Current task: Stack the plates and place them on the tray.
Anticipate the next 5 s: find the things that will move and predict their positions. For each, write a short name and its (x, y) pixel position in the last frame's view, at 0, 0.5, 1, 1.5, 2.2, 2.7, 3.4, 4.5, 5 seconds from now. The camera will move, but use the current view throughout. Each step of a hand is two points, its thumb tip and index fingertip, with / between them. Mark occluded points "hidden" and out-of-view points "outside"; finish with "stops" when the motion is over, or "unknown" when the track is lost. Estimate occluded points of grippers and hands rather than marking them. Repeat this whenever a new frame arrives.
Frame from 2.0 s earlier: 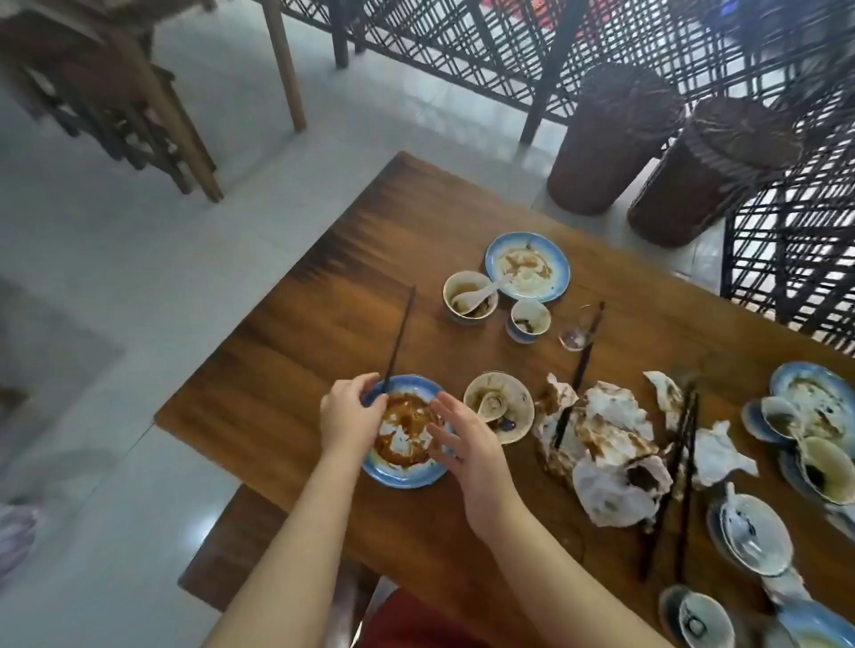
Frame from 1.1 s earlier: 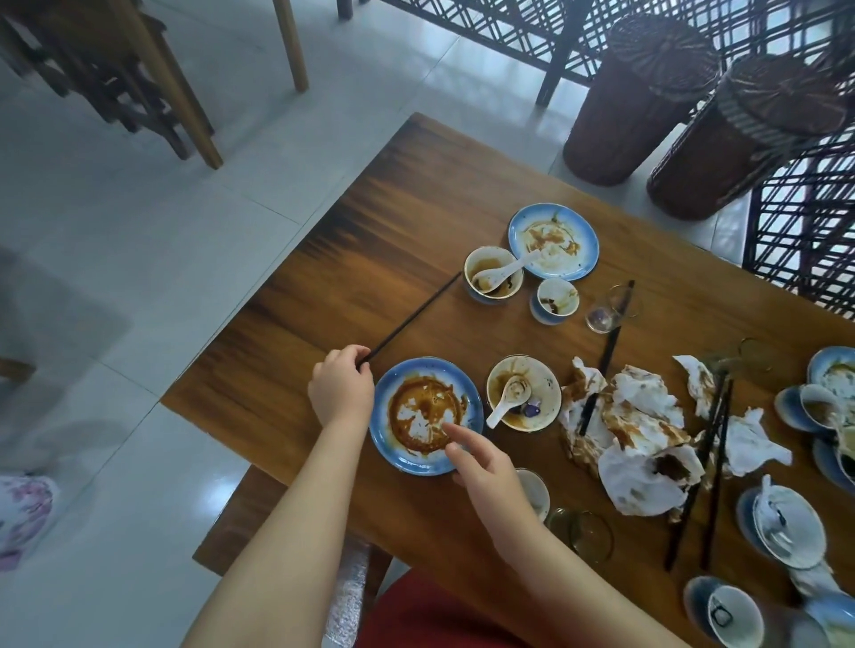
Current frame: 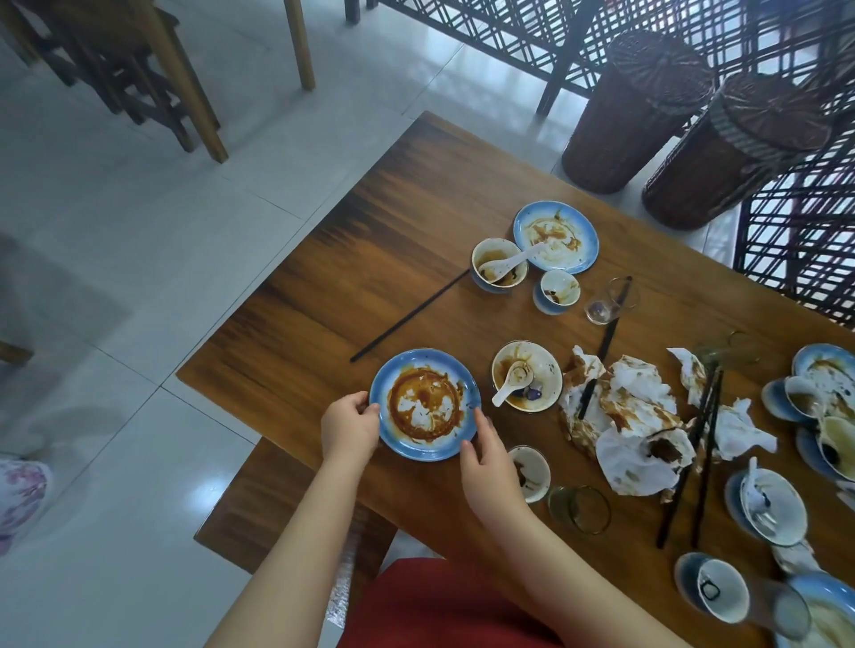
blue-rimmed plate with thick brown sauce: (425, 405) (409, 402) (469, 383) (646, 422) outside outside outside outside outside
left hand: (373, 403)/(362, 393) (354, 397)/(341, 385) (409, 370)/(393, 351) (582, 400)/(574, 380) outside outside outside outside outside/(797, 624)
right hand: (462, 438)/(475, 403) (462, 427)/(468, 406) (525, 420)/(523, 396) (705, 472)/(704, 455) outside outside outside outside outside

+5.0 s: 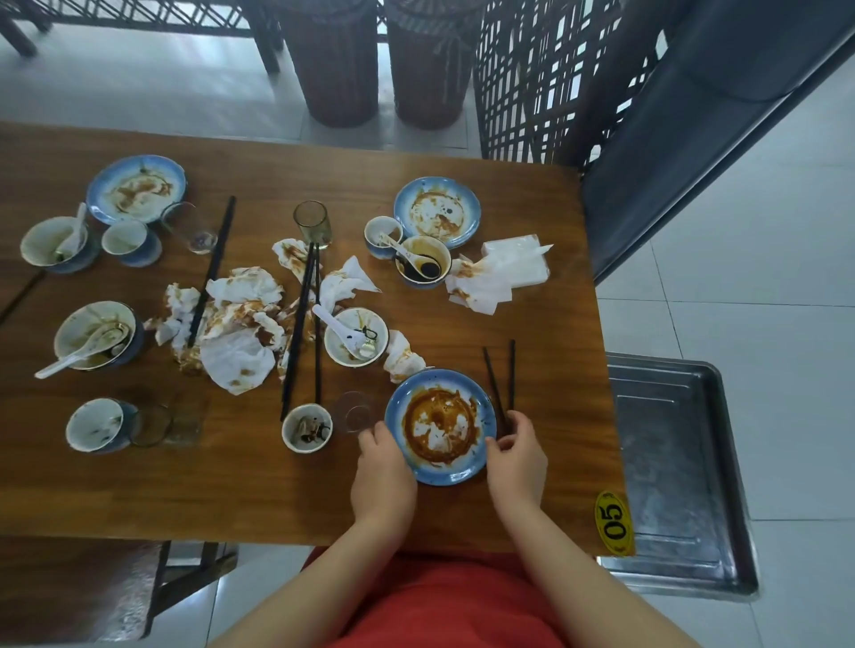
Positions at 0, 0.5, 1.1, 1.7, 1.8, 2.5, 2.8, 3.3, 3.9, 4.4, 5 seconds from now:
blue-rimmed plate with orange smears: (136, 190) (136, 190) (136, 190) (136, 190) (136, 190) (136, 190) (136, 190) (136, 190) (136, 190) (130, 183) (101, 139)
left hand: (397, 457)/(384, 421) (403, 450)/(394, 421) (384, 352)/(387, 336) (188, 283)/(194, 269) (148, 281)/(154, 265) outside outside (26, 167)/(36, 163) (75, 184)/(77, 182) (72, 178)/(77, 178) (31, 127)/(35, 125)
right hand: (490, 437)/(506, 413) (486, 415)/(497, 409) (477, 328)/(473, 313) (346, 264)/(338, 242) (308, 259)/(297, 238) (142, 213)/(148, 197) (124, 193)/(139, 183) (124, 150)/(145, 145) (169, 170)/(195, 172) (166, 174)/(185, 172) (147, 137)/(167, 131)

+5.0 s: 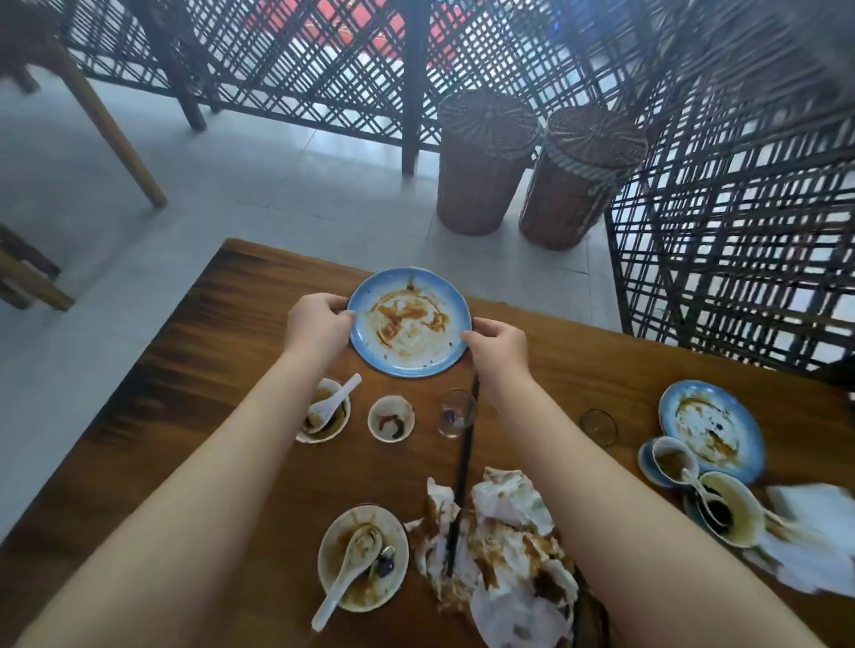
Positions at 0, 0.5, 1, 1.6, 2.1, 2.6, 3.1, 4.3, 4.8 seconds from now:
blue-rimmed plate with orange smears: (409, 322) (442, 355) (589, 444) (806, 599) outside outside outside outside outside
left hand: (351, 307)/(343, 296) (369, 347)/(359, 326) (524, 455)/(510, 427) outside/(768, 606) outside outside outside outside outside
right hand: (465, 332)/(473, 320) (515, 377)/(522, 358) (688, 496)/(680, 463) outside outside outside outside outside outside

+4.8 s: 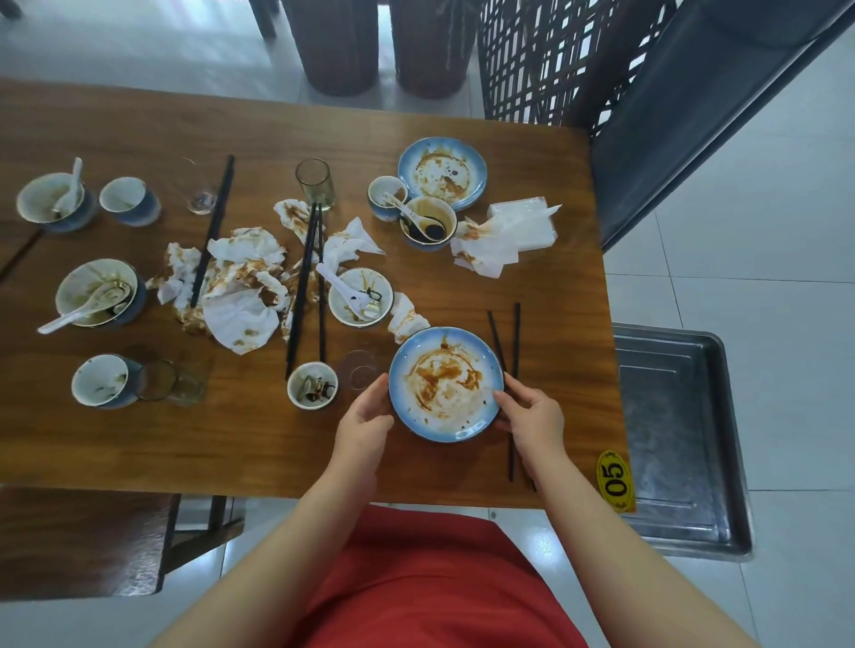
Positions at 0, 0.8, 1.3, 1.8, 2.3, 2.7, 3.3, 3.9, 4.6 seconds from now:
blue-rimmed plate with sauce ring and dark spots: (442, 174) (442, 174) (442, 174) (442, 174) (442, 174) (442, 174) (442, 174) (441, 170) (427, 120)
left hand: (389, 423)/(390, 376) (400, 373)/(399, 362) (363, 319)/(369, 314) (311, 269)/(329, 272) (340, 187)/(353, 188) (375, 114)/(378, 125) (408, 115)/(399, 121) (409, 152)/(405, 145) (377, 99)/(379, 77)
right hand: (496, 390)/(504, 374) (517, 375)/(517, 366) (481, 332)/(483, 319) (443, 298)/(450, 283) (479, 228)/(482, 216) (504, 158)/(500, 149) (485, 146)/(489, 145) (483, 175)/(487, 172) (478, 134)/(482, 126)

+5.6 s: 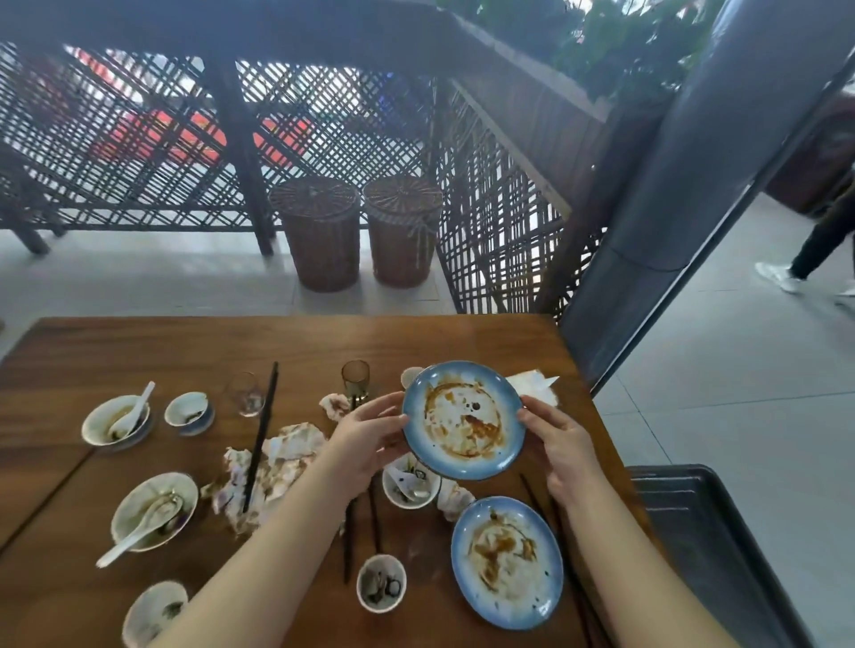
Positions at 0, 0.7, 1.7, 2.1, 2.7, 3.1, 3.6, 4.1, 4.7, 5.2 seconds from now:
blue-rimmed plate with sauce ring and dark spots: (462, 420) (515, 502) (523, 553) (519, 558) (513, 556) (508, 557) (505, 559) (515, 565) (521, 525) (551, 528)
left hand: (410, 422)/(415, 401) (467, 504)/(460, 483) (494, 553)/(479, 534) (493, 568)/(484, 547) (495, 566)/(480, 543) (489, 583)/(461, 551) (472, 573)/(452, 567) (481, 583)/(468, 573) (479, 532)/(474, 523) (503, 517)/(498, 510)
right hand: (516, 414)/(517, 400) (568, 491)/(565, 476) (571, 542)/(566, 526) (564, 545)/(558, 530) (553, 541)/(554, 522) (548, 534)/(548, 511) (549, 529)/(543, 516) (557, 537)/(549, 532) (571, 507)/(555, 504) (613, 535)/(599, 528)

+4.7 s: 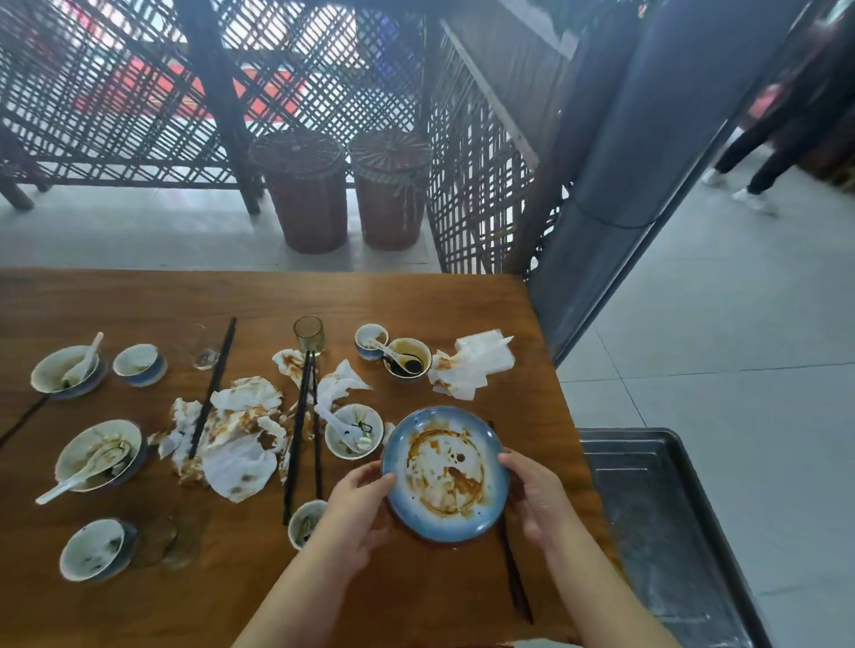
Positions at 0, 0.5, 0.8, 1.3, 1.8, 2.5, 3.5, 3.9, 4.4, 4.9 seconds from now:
blue-rimmed plate with sauce ring and dark spots: (445, 473) (466, 477) (536, 519) (714, 608) (785, 624) (734, 500) (676, 481) (628, 467) (606, 462) (605, 464)
left hand: (396, 476)/(391, 468) (415, 463)/(414, 456) (481, 489)/(481, 479) (656, 582)/(648, 572) (731, 601)/(709, 584) (687, 482)/(685, 475) (649, 488)/(640, 480) (602, 474)/(605, 463) (577, 466)/(573, 459) (580, 468)/(565, 462)
right hand: (495, 458)/(483, 455) (524, 485)/(516, 478) (599, 534)/(583, 524) (812, 645)/(759, 614) outside/(844, 634) (797, 507)/(771, 500) (703, 468)/(691, 464) (655, 458)/(647, 456) (632, 455)/(627, 450) (629, 457)/(621, 452)

